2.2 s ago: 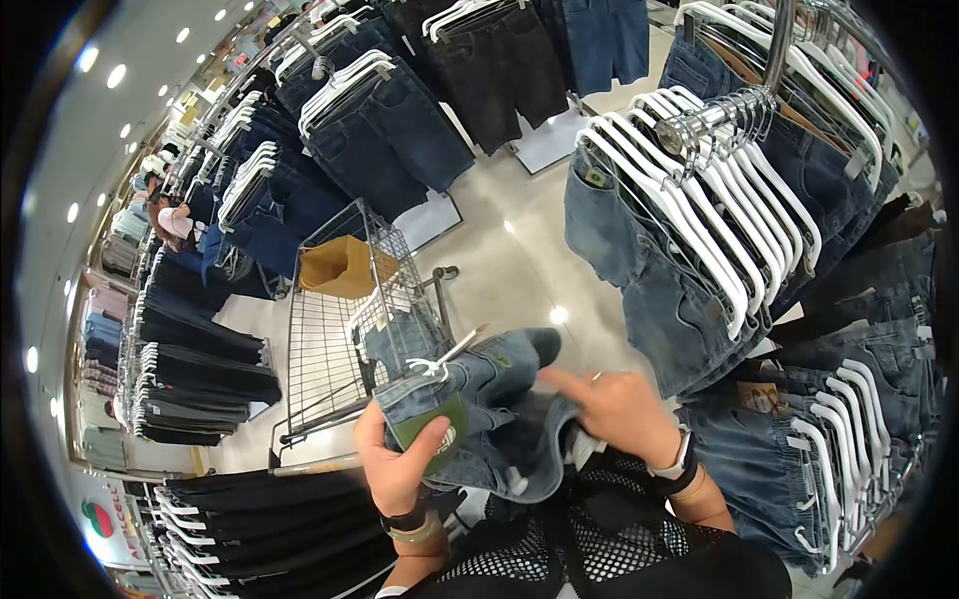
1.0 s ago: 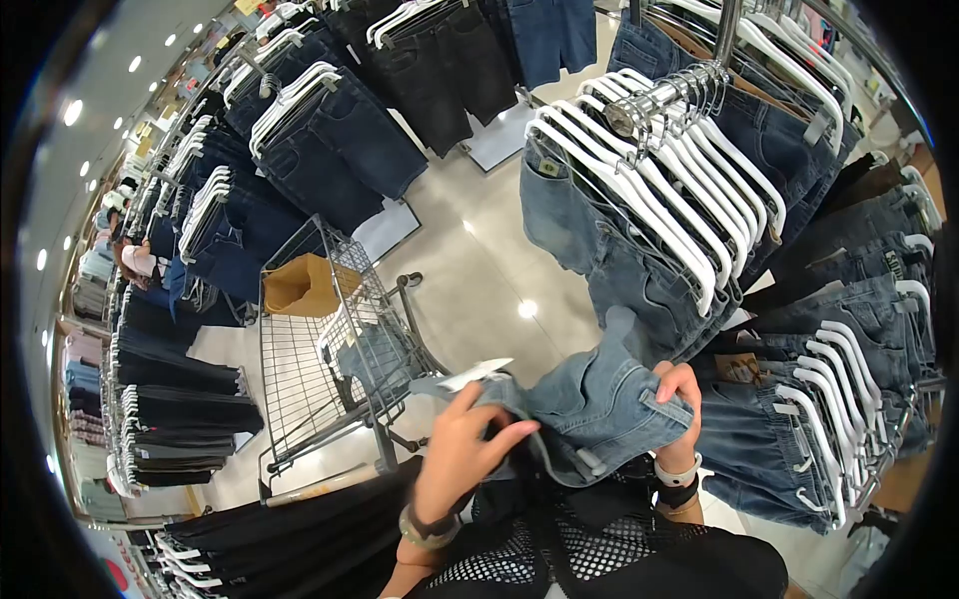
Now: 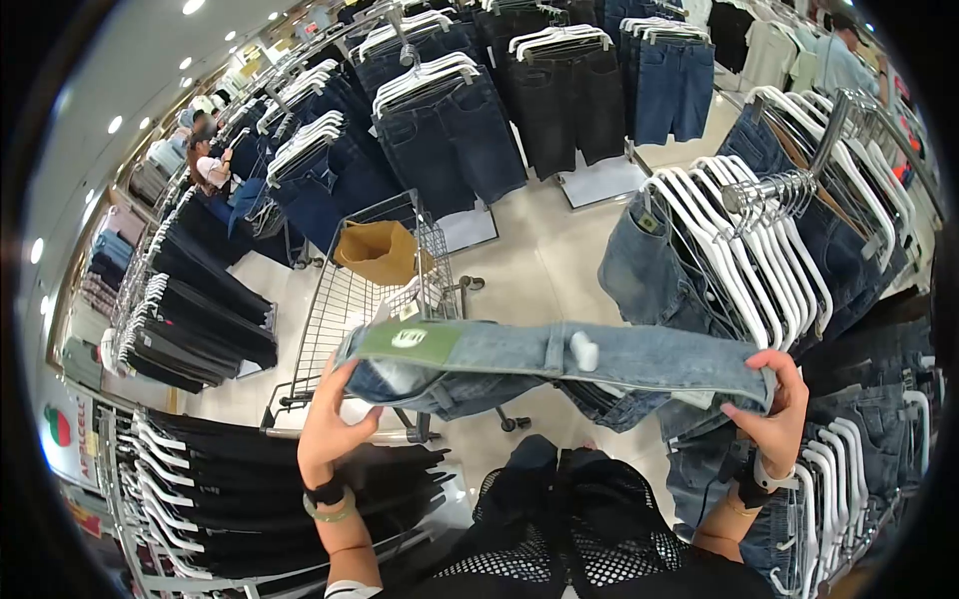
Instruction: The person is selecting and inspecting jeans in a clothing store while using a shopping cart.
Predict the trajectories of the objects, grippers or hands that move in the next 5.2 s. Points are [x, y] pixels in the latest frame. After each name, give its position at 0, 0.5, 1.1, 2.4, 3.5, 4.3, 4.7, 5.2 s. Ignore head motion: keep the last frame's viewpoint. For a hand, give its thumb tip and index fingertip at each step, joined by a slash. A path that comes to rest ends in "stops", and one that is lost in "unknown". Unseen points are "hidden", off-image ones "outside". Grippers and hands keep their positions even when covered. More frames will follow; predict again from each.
light blue denim shorts with green label: [554, 367] [519, 416] [534, 412] [624, 418] [446, 350] [445, 346] [462, 347] [457, 340]
metal shopping cart: [367, 307] [367, 307] [378, 313] [456, 269] [467, 248] stops
left hand: [378, 413]/[364, 358] [380, 433]/[383, 420] [444, 418]/[437, 420] [546, 382]/[547, 370] [378, 327]/[359, 301] [361, 399]/[352, 386] [368, 398]/[360, 380] [408, 378]/[404, 366]
right hand: [722, 416]/[745, 370] [643, 400]/[629, 377] [645, 426]/[638, 403] [703, 471]/[716, 457] [514, 367]/[524, 338] [535, 372]/[540, 366] [546, 366]/[549, 362] [545, 362]/[546, 358]

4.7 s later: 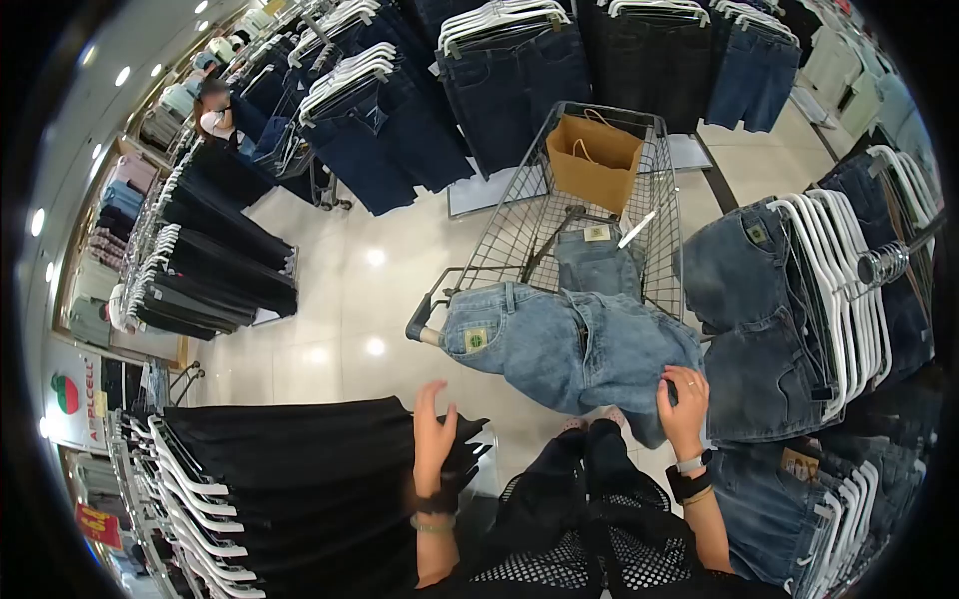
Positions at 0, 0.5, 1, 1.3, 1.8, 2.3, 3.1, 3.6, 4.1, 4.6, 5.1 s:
light blue denim shorts with green label: [572, 352] [575, 349] [573, 340] [592, 343] [593, 353] [632, 342] [586, 369] [571, 353] [565, 358] [575, 354] [575, 362]
left hand: [457, 406]/[447, 385] [516, 390]/[514, 378] [449, 345]/[449, 326] [625, 325]/[623, 291] [629, 336]/[631, 311] [614, 377]/[644, 355] [462, 353]/[428, 325] [431, 354]/[413, 334] [506, 335]/[504, 317] [497, 380]/[503, 389] [471, 372]/[466, 336]
right hand: [665, 385]/[667, 380] [664, 380]/[664, 375] [660, 376]/[662, 372] [662, 376]/[663, 367] [642, 309]/[646, 291] [685, 303]/[677, 302] [691, 316]/[678, 321] [698, 335]/[694, 319] [671, 324]/[677, 321] [686, 323]/[690, 322] [679, 319]/[684, 315]

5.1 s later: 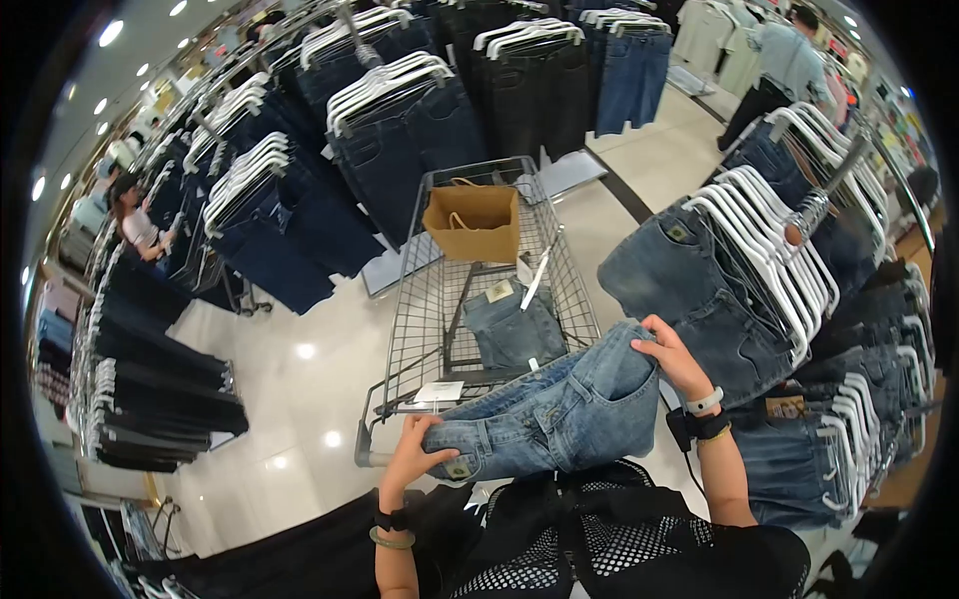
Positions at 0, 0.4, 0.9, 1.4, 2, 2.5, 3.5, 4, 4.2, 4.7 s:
light blue denim shorts with green label: [551, 415] [569, 430] [626, 434] [690, 494] outside [608, 582] [541, 481] [526, 436] [524, 434] [520, 480]
left hand: [456, 455]/[439, 423] [448, 471]/[432, 459] [489, 435]/[463, 444] [707, 544]/[702, 530] [573, 575]/[528, 525] [489, 594]/[427, 559] [474, 492]/[472, 473] [487, 484]/[460, 473] [491, 478]/[469, 464] [466, 553]/[429, 509]
right hand: [634, 344]/[637, 337] [651, 400]/[653, 364] [743, 373]/[737, 362] [682, 570]/[718, 516] outside [766, 495]/[806, 448] [653, 452]/[642, 468] [595, 439]/[602, 411] [581, 441]/[589, 411] [614, 517]/[603, 488]

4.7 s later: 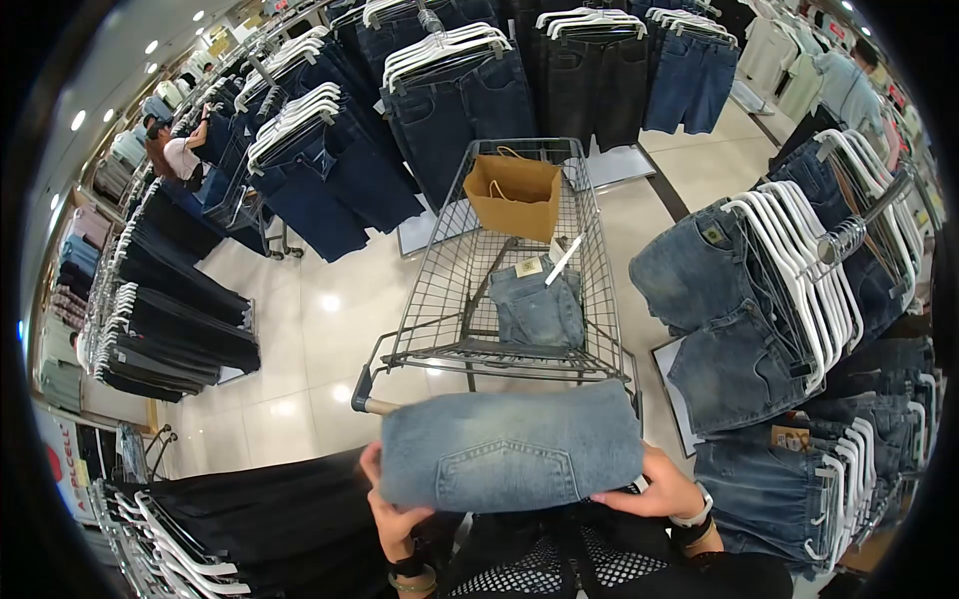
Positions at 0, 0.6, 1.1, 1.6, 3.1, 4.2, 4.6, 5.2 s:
light blue denim shorts with green label: [509, 446] [473, 264] [487, 284] [590, 217] stops
metal shopping cart: [509, 273] [509, 273] [509, 273] [509, 273] [542, 248] [601, 222] [622, 202] [633, 196]
left hand: [438, 511]/[413, 459] [359, 296]/[330, 252] [400, 277]/[404, 265] [418, 280]/[412, 268] [399, 323]/[392, 329] [458, 245]/[449, 247] [480, 205]/[472, 206] [502, 181]/[495, 178]
right hand: [596, 503]/[591, 470] [543, 285]/[565, 199] [530, 268]/[529, 254] [555, 256]/[557, 250] [632, 359]/[634, 362] [665, 336]/[665, 343] [672, 303]/[672, 311] [784, 331]/[791, 331]

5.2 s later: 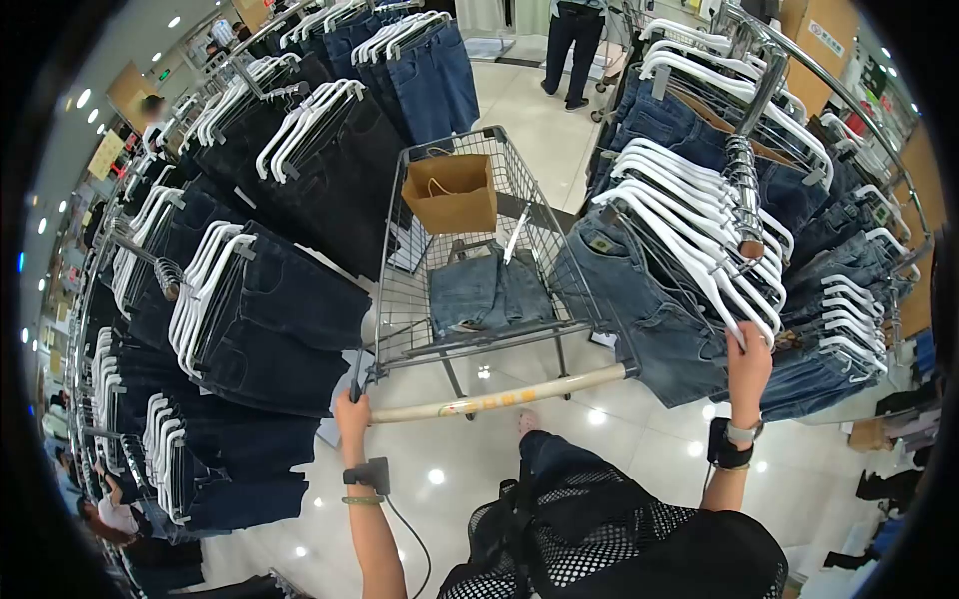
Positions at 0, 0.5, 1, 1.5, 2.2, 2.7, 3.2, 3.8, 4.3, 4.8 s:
metal shopping cart: [479, 282] [460, 288] [427, 297] [427, 293] [428, 289] [434, 292] [421, 295] [424, 280] [422, 265] [409, 260]
white plastic clip hanger: [692, 252] [561, 187] [505, 247] [488, 262] [488, 238] [493, 257] [475, 237] stops
left hand: [365, 397]/[355, 394] [355, 421]/[346, 416] [349, 439]/[345, 442] [348, 438]/[344, 442] [347, 432]/[343, 434] [348, 431]/[342, 430] [347, 426]/[342, 429] [345, 400]/[340, 402] [343, 365]/[337, 368] [342, 345]/[338, 350]
right hand: [733, 335]/[740, 330] [612, 297]/[612, 286] [506, 241]/[506, 250] [486, 252]/[487, 254] [492, 228]/[498, 217] [491, 250]/[498, 239] [508, 367]/[504, 351] [534, 393]/[541, 395] [523, 363]/[534, 364] [525, 333]/[534, 343]

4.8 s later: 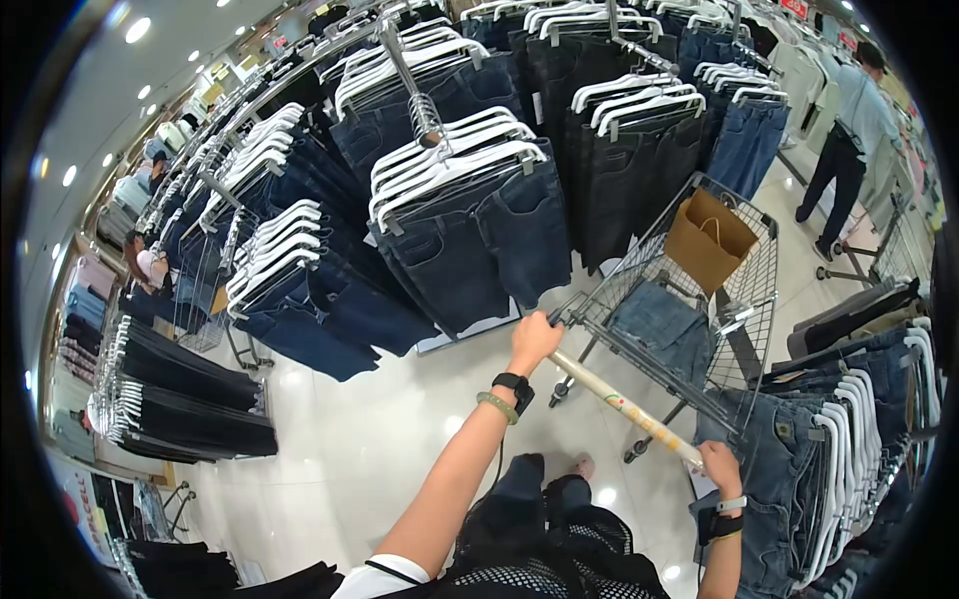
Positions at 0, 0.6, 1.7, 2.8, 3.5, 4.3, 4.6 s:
metal shopping cart: [674, 310] [634, 295] [571, 323] [570, 326] [570, 329] [599, 340] [600, 351]
dark blue denim shorts on white hanger: [477, 240] [477, 240] [477, 240] [477, 240] [477, 240] [502, 229] [484, 246]
left hand: [559, 325]/[548, 323] [530, 312]/[522, 310] [477, 301]/[473, 301] [458, 319]/[453, 319] [469, 321]/[463, 319] [431, 262]/[427, 259] [426, 284]/[416, 284]
right hand: [703, 446]/[697, 455] [665, 453]/[659, 462] [561, 480]/[548, 491] [542, 493]/[544, 498] [553, 496]/[554, 500] [550, 521]/[552, 529] [558, 521]/[560, 531]

